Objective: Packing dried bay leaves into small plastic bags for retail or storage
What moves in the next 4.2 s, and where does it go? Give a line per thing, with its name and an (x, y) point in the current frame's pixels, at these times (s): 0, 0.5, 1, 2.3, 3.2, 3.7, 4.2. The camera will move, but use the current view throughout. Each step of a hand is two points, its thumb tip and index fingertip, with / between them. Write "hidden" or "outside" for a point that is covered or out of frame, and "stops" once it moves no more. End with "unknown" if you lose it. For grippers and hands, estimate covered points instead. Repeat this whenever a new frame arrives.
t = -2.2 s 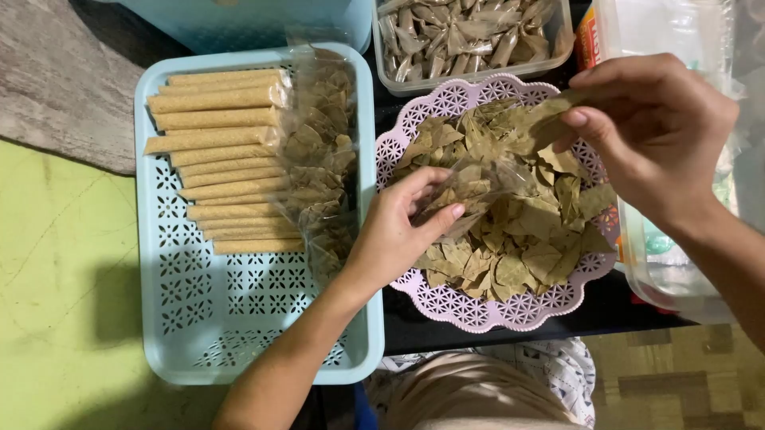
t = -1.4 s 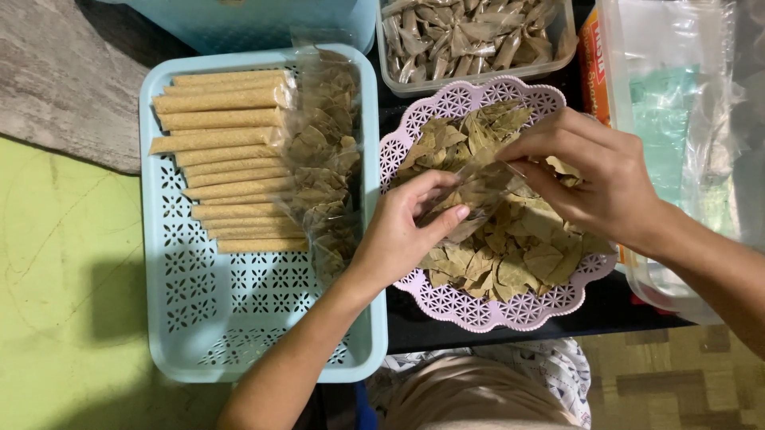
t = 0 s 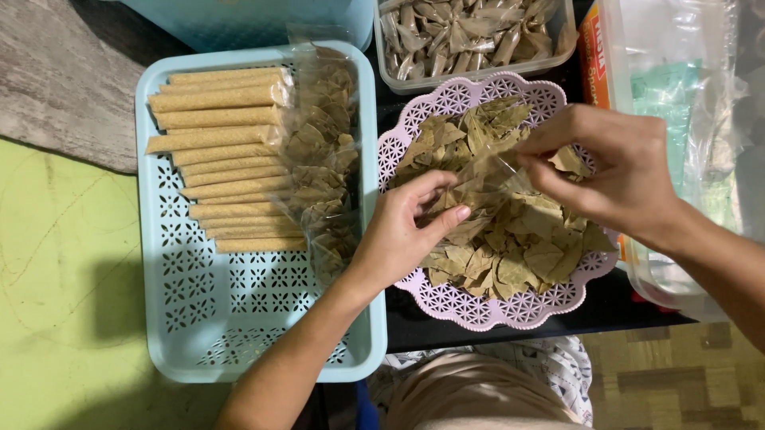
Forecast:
small clear plastic bag of bay leaves: (476, 198) (470, 201) (465, 180) (460, 176) (452, 171) stops
left hand: (465, 217)/(466, 192) (471, 218)/(476, 200) (453, 205)/(454, 180) (449, 201)/(448, 172) (442, 195)/(440, 163) stops
right hand: (526, 157)/(525, 152) (513, 173)/(494, 163) (522, 145)/(508, 132) (511, 166)/(498, 144) (524, 136)/(494, 98) (516, 160)/(509, 135) (495, 222)/(509, 157)

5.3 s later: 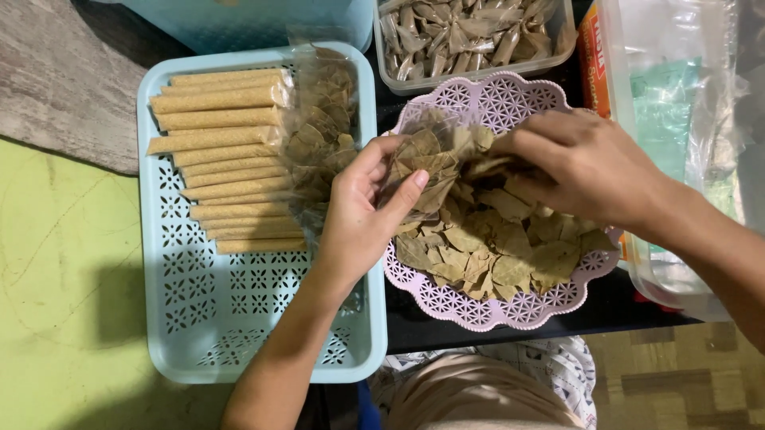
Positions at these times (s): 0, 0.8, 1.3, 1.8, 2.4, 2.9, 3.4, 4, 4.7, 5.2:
small clear plastic bag of bay leaves: (428, 162) (436, 164) (438, 163) (437, 165) (438, 164) (439, 165) (440, 165) (444, 166) stops
left hand: (424, 180)/(415, 145) (427, 183)/(422, 155) (429, 186)/(424, 152) (428, 184)/(424, 154) (429, 186)/(424, 157) (431, 187)/(426, 156) (432, 187)/(430, 160) stops
right hand: (510, 178)/(498, 146) (517, 171)/(492, 154) (505, 193)/(476, 175) (542, 149)/(523, 120) (532, 158)/(519, 151) (540, 192)/(509, 152) (532, 190)/(509, 166) (501, 189)/(487, 144) (508, 194)/(506, 146) (520, 160)/(527, 150)

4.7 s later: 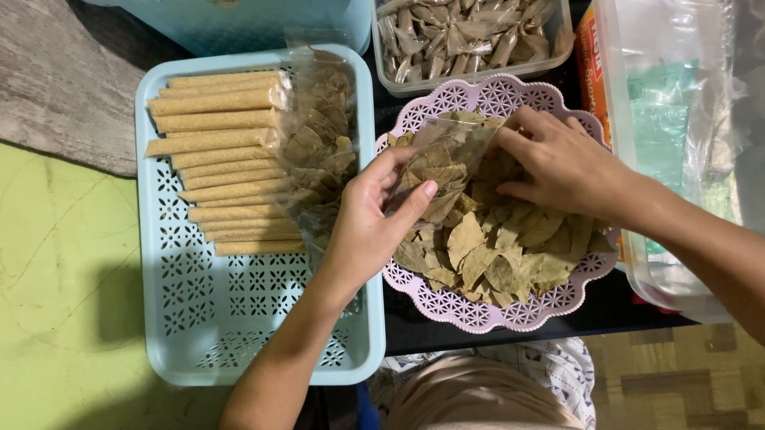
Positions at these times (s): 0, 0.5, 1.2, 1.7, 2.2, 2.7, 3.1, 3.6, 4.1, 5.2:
small clear plastic bag of bay leaves: (443, 167) (443, 170) (448, 176) (456, 188) (460, 196) (460, 197) (462, 196) (471, 207) stops
bunch of broad dried bay leaves: hidden (508, 143) (517, 148) (533, 96) (534, 133) (532, 144) (519, 144) (497, 179) (490, 189) hidden
left hand: (430, 193)/(430, 162) (433, 192)/(430, 165) (438, 199)/(437, 170) (450, 217)/(449, 175) (454, 222)/(455, 175) (453, 222)/(452, 177) (454, 222)/(455, 177) (460, 234)/(450, 185) (464, 227)/(469, 195) (462, 221)/(462, 186)
right hand: (505, 195)/(504, 147) (517, 161)/(524, 151) (536, 146)/(508, 145) (552, 122)/(577, 55) (556, 129)/(558, 106) (552, 141)/(553, 117) (540, 137)/(547, 110) (524, 164)/(501, 152) (508, 178)/(509, 169) (509, 179)/(505, 114)

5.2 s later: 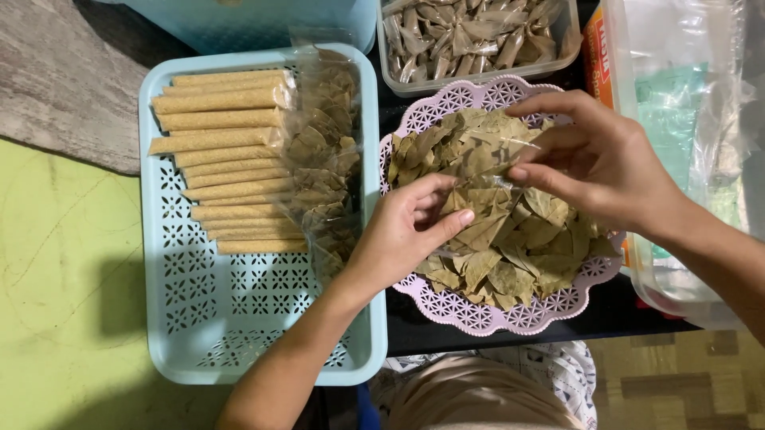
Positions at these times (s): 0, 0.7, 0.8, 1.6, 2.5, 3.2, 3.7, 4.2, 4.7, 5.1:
small clear plastic bag of bay leaves: (480, 205) (478, 212) (485, 202) (285, 315) (292, 290) hidden hidden hidden hidden (325, 267)
left hand: (467, 223)/(467, 188) (474, 232)/(471, 188) (463, 220)/(457, 162) (274, 165)/(274, 133) (296, 170)/(301, 139) (299, 171)/(303, 141) (305, 173)/(310, 143) (403, 192)/(406, 162) (434, 204)/(443, 178) (427, 252)/(438, 269)
right hand: (515, 181)/(513, 115) (529, 172)/(521, 172) (537, 159)/(532, 151) (367, 249)/(369, 244) (335, 313)/(327, 297) (348, 310)/(315, 309) (350, 353)/(320, 323) (475, 200)/(460, 191) (535, 215)/(492, 144) (532, 218)/(493, 158)

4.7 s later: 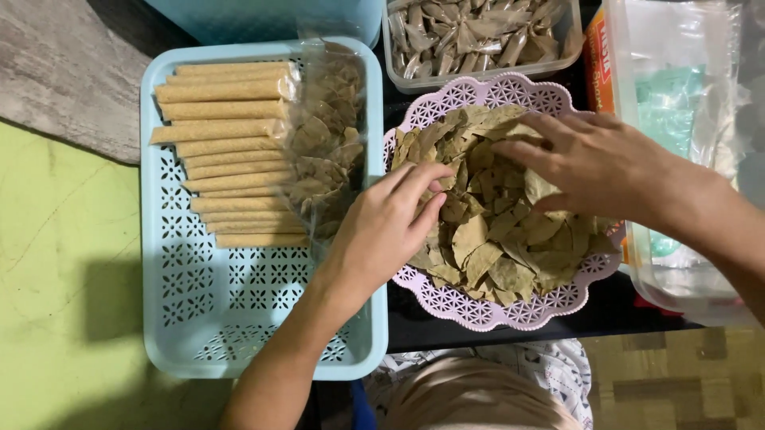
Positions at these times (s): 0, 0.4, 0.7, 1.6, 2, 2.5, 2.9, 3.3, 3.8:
left hand: (441, 200)/(450, 174) (439, 244)/(449, 261) (504, 295)/(519, 293) (442, 197)/(447, 165) (434, 192)/(440, 160) (443, 199)/(453, 168) (450, 202)/(460, 173) (457, 207)/(466, 182) (473, 204)/(486, 200)
right hand: (538, 214)/(497, 143) (535, 217)/(497, 157) (536, 214)/(495, 156) (496, 210)/(461, 180) (511, 198)/(482, 178) (657, 38)/(669, 2) (639, 51)/(641, 33) (653, 32)/(656, 53) (604, 40)/(620, 57)

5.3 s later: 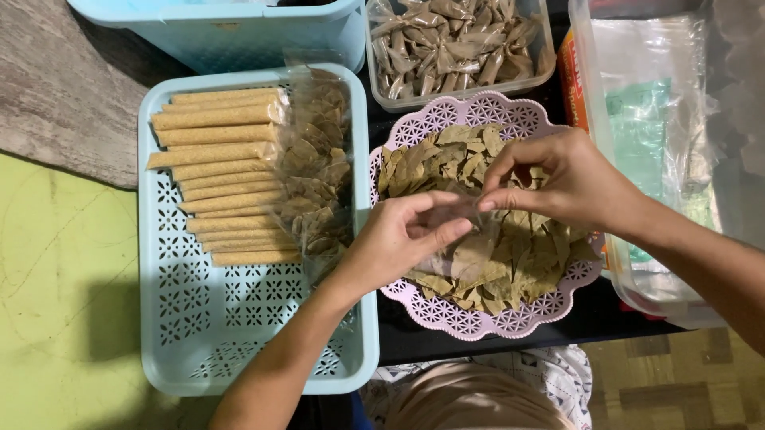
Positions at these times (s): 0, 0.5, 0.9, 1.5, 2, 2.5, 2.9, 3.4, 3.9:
empty small clear plastic bag: (464, 239) (435, 219) (437, 215) (439, 217) (438, 217) (439, 220) (439, 220) (440, 220) (446, 221)
pinch of dried bay leaves: hidden hidden hidden hidden hidden (488, 209) (486, 209) (486, 205) (491, 175)
left hand: (463, 233)/(471, 216) (445, 212)/(442, 201) (444, 205)/(439, 196) (444, 212)/(437, 201) (444, 213)/(436, 206) (443, 213)/(438, 208) (443, 214)/(438, 207) (443, 215)/(438, 207) (446, 219)/(445, 208)
right hand: (483, 209)/(488, 199) (477, 270)/(446, 215) (495, 222)/(470, 181) (501, 223)/(478, 190) (501, 221)/(481, 190) (493, 225)/(481, 202) (493, 215)/(495, 206) (490, 209)/(497, 202) (504, 175)/(489, 169)

